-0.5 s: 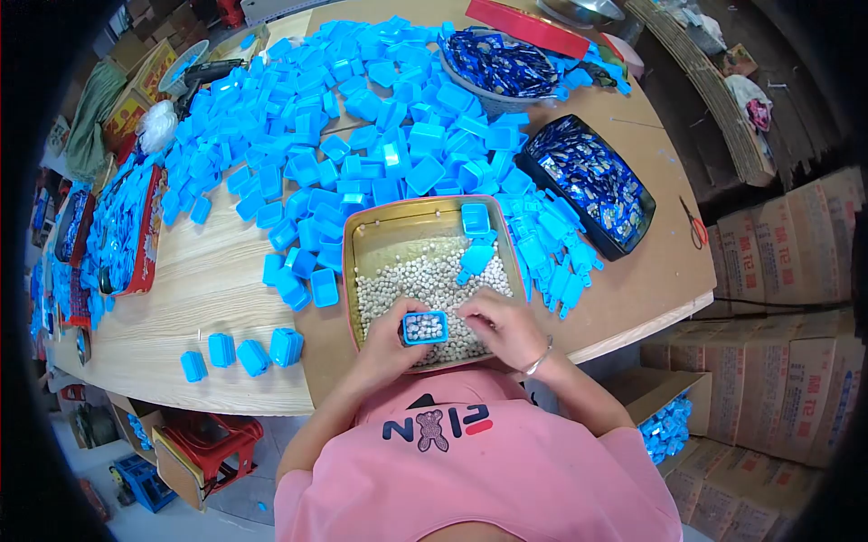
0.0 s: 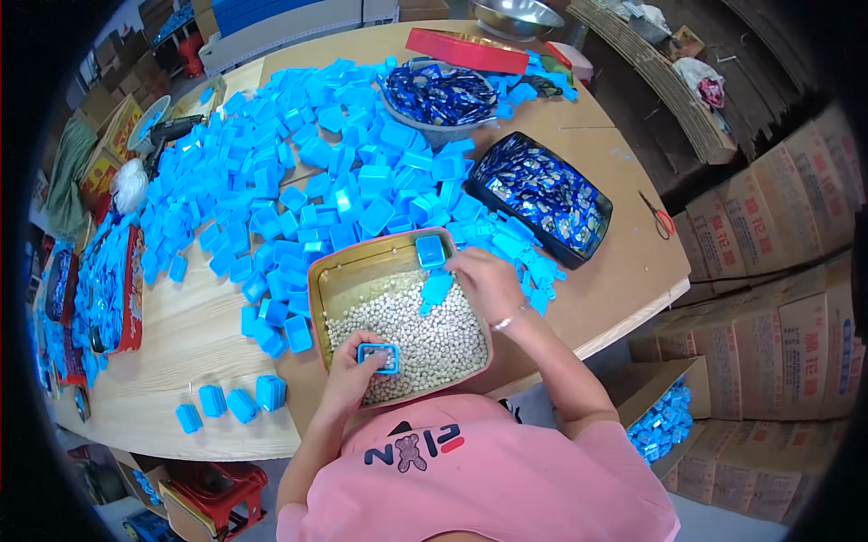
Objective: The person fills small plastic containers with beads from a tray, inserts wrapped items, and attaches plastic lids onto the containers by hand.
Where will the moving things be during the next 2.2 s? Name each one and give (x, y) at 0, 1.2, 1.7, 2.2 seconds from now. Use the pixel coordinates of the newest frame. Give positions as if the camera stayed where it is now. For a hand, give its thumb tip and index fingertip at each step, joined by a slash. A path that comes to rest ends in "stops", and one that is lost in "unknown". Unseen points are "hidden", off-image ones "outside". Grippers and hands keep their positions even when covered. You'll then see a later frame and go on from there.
small blue plastic container with beads: (378, 358) (380, 354) (380, 353) (372, 339)
empty blue plastic container: (430, 251) (382, 299) stops
left hand: (387, 362)/(381, 344) (387, 355)/(384, 343) (386, 357)/(384, 344) (384, 360)/(370, 325)
right hand: (460, 274)/(453, 266) (362, 157)/(362, 156) (328, 171)/(317, 151) (369, 312)/(347, 281)

